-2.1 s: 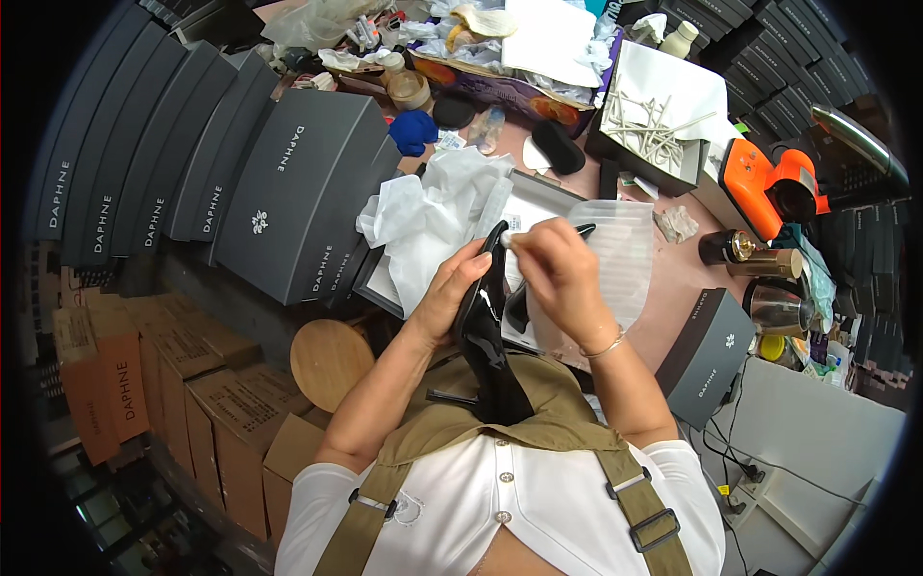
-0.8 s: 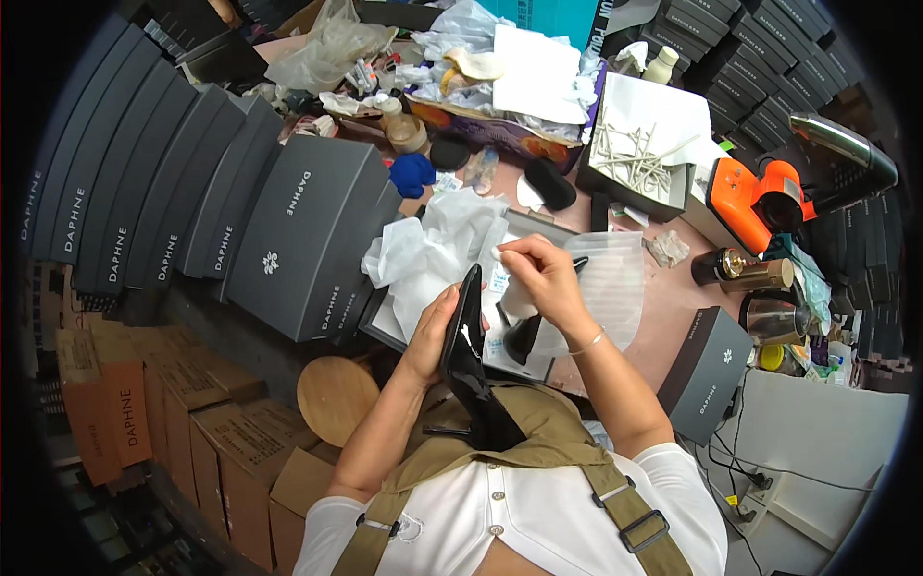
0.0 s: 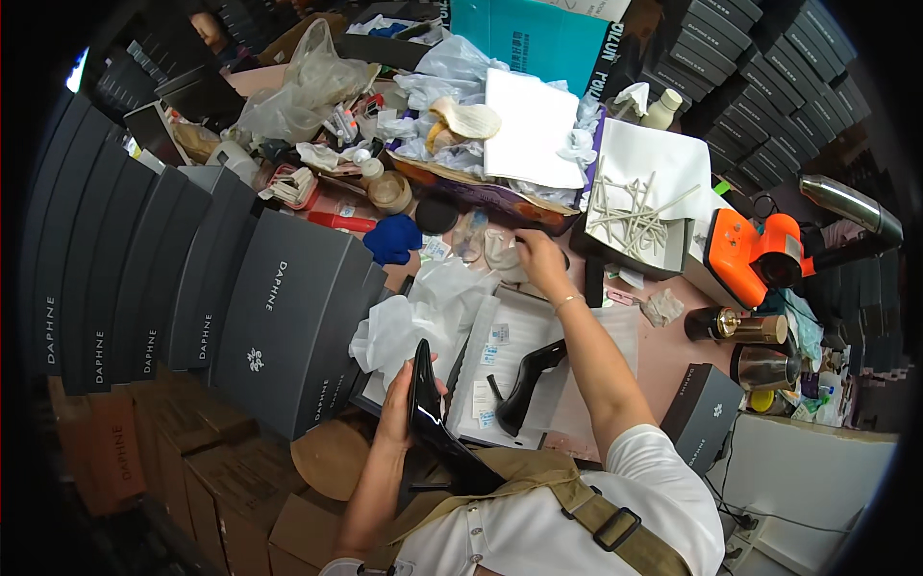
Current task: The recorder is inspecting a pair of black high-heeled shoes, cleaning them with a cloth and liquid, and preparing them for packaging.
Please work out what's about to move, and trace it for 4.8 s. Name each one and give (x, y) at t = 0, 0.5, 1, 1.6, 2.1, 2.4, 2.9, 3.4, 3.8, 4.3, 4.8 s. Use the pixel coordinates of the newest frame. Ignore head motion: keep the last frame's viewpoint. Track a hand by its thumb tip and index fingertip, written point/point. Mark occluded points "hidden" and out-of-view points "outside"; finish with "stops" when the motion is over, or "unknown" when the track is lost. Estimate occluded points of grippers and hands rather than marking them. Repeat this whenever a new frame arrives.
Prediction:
black high-heeled shoe: (431, 420) (446, 426) (459, 457) (448, 457) (461, 442) (429, 434) (468, 373) (401, 454) (424, 446) (440, 419) (393, 451)
black oval polishing sponge: (594, 282) (606, 262) (425, 411) (437, 401) (573, 309) (596, 306) (596, 306) (596, 306) (592, 289) (635, 260) (462, 530)
left hand: (405, 362)/(436, 356) (417, 362)/(451, 356) (428, 370)/(465, 369) (423, 382)/(460, 374) (434, 375)/(479, 365) (374, 373)/(416, 353) (460, 451)/(444, 393) (410, 428)/(460, 431) (445, 396)/(477, 404) (430, 408)/(444, 399) (383, 438)/(392, 431)
right hand: (524, 245)/(525, 233) (598, 275)/(610, 264) (434, 443)/(440, 438) (445, 446)/(452, 448) (570, 277)/(579, 268) (501, 440)/(481, 405) (491, 449)/(491, 405) (463, 461)/(448, 434) (595, 297)/(591, 280) (631, 277)/(630, 256) (461, 507)/(438, 506)

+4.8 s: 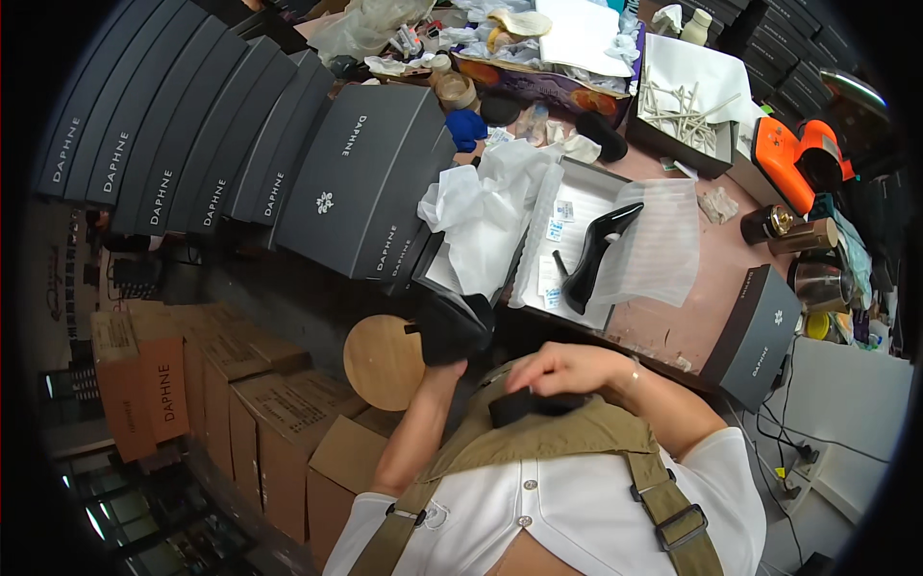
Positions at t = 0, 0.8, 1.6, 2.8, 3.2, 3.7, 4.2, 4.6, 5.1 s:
black high-heeled shoe: (453, 327) (451, 320) (481, 210) (481, 210) (481, 210) (481, 210) (478, 209) (505, 223) (534, 272)
black high-heeled shoe: (594, 253) (594, 253) (589, 235) (439, 366) (440, 323) (534, 262) (667, 246) (662, 264) (662, 264)
black oval polishing sponge: (522, 406) (585, 384) (653, 307) (484, 399) (511, 398) (697, 230) stops
translucent foam packing sheet: (652, 245) (652, 245) (652, 245) (652, 245) (652, 245) (634, 251) (623, 226) stops
left hand: (444, 313)/(454, 304) (445, 295)/(467, 296) (563, 258)/(560, 228) (449, 304)/(470, 314) (448, 291)/(480, 303) (540, 281)/(567, 289) (488, 225)/(454, 207) (487, 250)/(473, 222) (522, 305)/(511, 275)
right hand: (524, 375)/(499, 374) (572, 368)/(551, 351) (644, 320)/(641, 293) (479, 389)/(466, 381) (522, 378)/(507, 368) (617, 258)/(632, 212) (656, 303)/(673, 269) (532, 249)/(540, 227) (534, 254)/(549, 199)

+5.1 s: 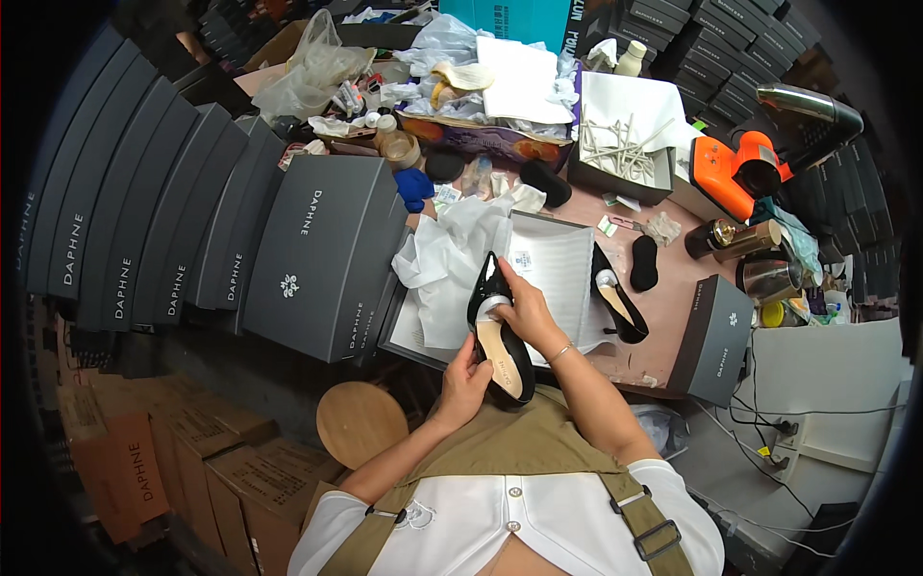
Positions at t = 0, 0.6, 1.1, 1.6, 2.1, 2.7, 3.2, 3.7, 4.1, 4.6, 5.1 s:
black high-heeled shoe: (499, 328) (581, 309) (602, 306) (566, 345) (556, 355) (581, 368) (562, 373) (564, 321) (508, 282) (452, 270) (470, 301)
white tissue wrapping: (444, 262) (444, 277) (494, 216) (518, 265) (482, 263) (498, 263) (487, 265) (450, 266) (459, 304) (475, 256) (475, 256)
left hand: (492, 361)/(476, 332) (407, 290)/(405, 280) (450, 218)/(443, 213) (468, 302)/(480, 269) (519, 293)/(530, 281) (566, 384)/(569, 311) (537, 341)/(539, 317) (413, 299)/(415, 285) (421, 322)/(418, 314) (396, 269)/(469, 255) (424, 293)/(493, 291)
right hand: (496, 310)/(504, 255) (623, 356)/(592, 326) (655, 350)/(618, 333) (598, 346)/(569, 338) (614, 379)/(585, 373) (624, 388)/(592, 379) (615, 388)/(586, 386) (622, 359)/(593, 357) (580, 299)/(545, 306) (515, 191)/(513, 195) (509, 179)/(510, 177)

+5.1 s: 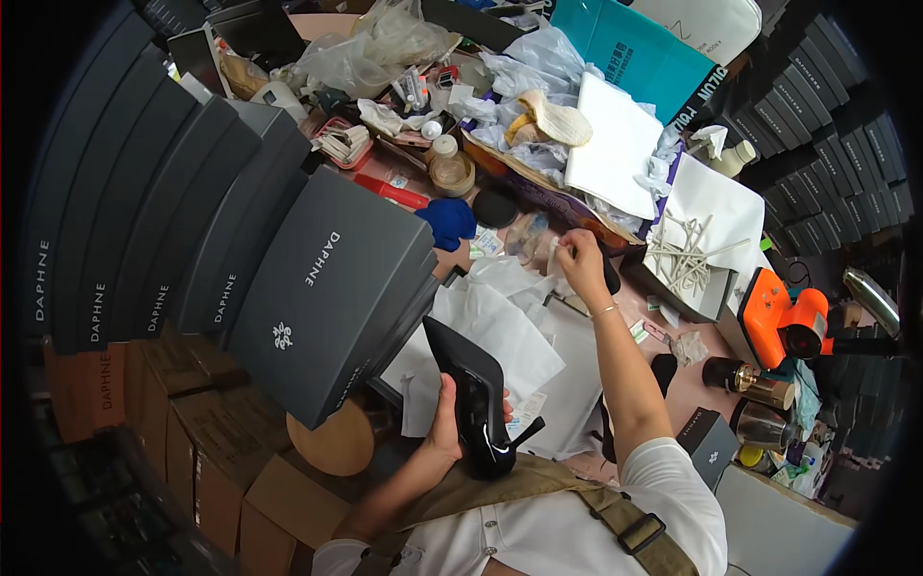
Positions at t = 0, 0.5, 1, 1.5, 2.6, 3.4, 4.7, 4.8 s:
black high-heeled shoe: (476, 396) (469, 423) (479, 452) (474, 454) (477, 462) (484, 467) stops
small white cleaning cloth: (557, 259) (515, 491) (496, 490) (493, 484) (497, 494) (503, 519) (556, 527) (555, 525)
left hand: (430, 370)/(503, 384) (423, 405)/(501, 411) (435, 447)/(509, 443) (436, 449)/(505, 450) (446, 464)/(510, 460) (445, 461)/(515, 462) stops
right hand: (564, 247)/(565, 244) (531, 499)/(530, 488) (502, 513)/(502, 498) (497, 516)/(495, 501) (501, 529)/(497, 514) (512, 541)/(510, 533) (555, 522)/(568, 513) (556, 520)/(567, 512)

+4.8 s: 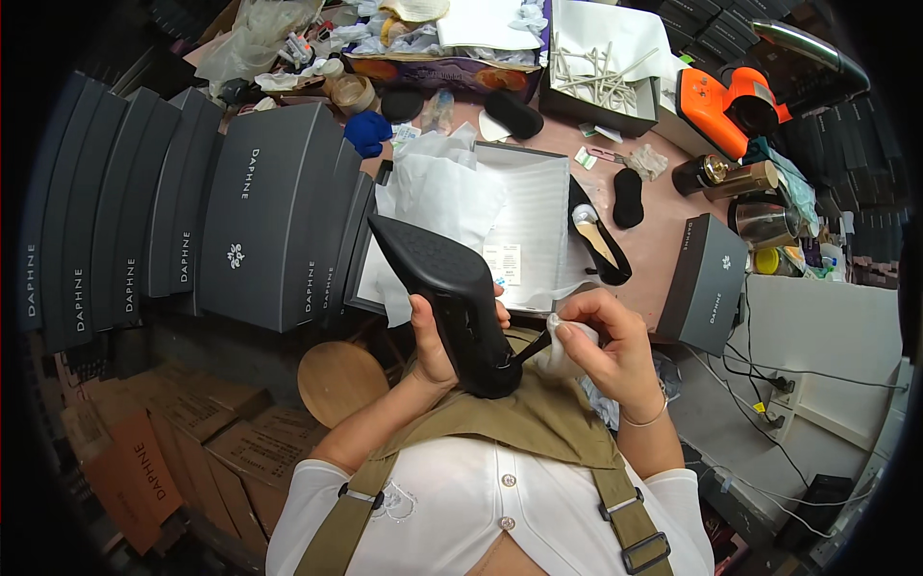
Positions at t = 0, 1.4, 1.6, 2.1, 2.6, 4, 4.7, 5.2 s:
black high-heeled shoe: (453, 298) (432, 238) (428, 235) (432, 240) (412, 265) (437, 299) (454, 295) (449, 294)
small white cleaning cloth: (568, 346) (341, 87) (341, 79) (352, 58) (397, 90) (499, 380) (561, 331) (482, 334)
left hand: (400, 297)/(492, 287) (409, 236)/(460, 239) (409, 232)/(455, 239) (400, 237)/(467, 241) (372, 258)/(441, 250) (403, 304)/(475, 292) (406, 290)/(489, 287) (404, 287)/(484, 287)
right hand: (560, 328)/(567, 313) (339, 76)/(333, 67) (341, 84)/(334, 66) (367, 46)/(378, 27) (381, 70)/(385, 66) (492, 356)/(491, 340) (553, 308)/(558, 291) (487, 353)/(484, 334)

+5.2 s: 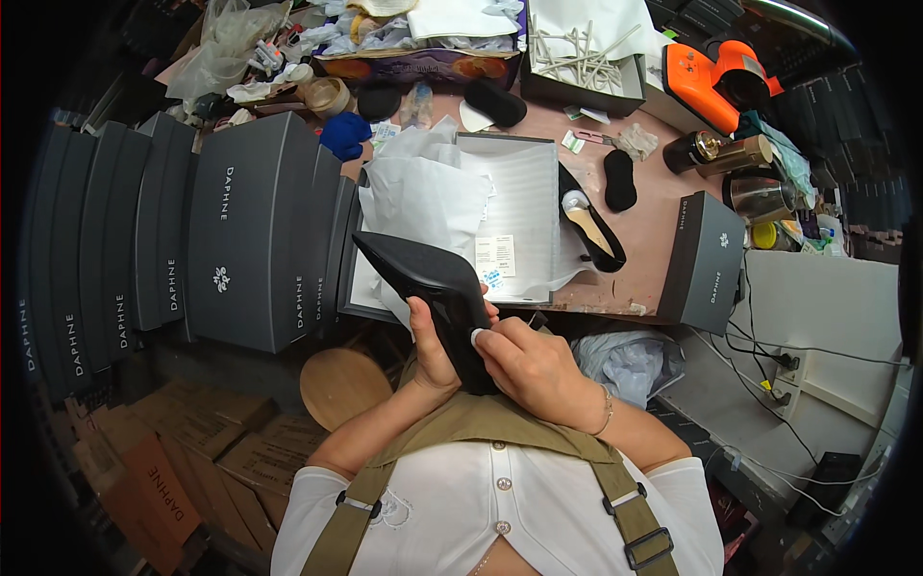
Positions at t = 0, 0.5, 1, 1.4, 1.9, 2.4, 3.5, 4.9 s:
black high-heeled shoe: (441, 300) (439, 303) (446, 303) (450, 305) (454, 304) (458, 312) (432, 277) (460, 267)
small white cleaning cloth: (479, 338) (480, 342) (488, 353) (490, 350) (490, 373) (469, 279) (451, 20) (451, 20)
black oval polishing sponge: (619, 180) (619, 180) (619, 180) (619, 180) (619, 180) (619, 180) (619, 180) (476, 309)
left hand: (394, 297)/(478, 288) (396, 304)/(479, 294) (405, 304)/(486, 298) (412, 307)/(490, 300) (400, 300)/(493, 295) (408, 302)/(496, 289) (371, 282)/(455, 252) (466, 281)/(464, 256)
right hand: (485, 358)/(480, 340) (489, 361)/(481, 345) (497, 366)/(487, 350) (499, 372)/(493, 355) (510, 392)/(496, 375) (484, 297)/(470, 284) (467, 17)/(472, 1) (484, 321)/(487, 311)

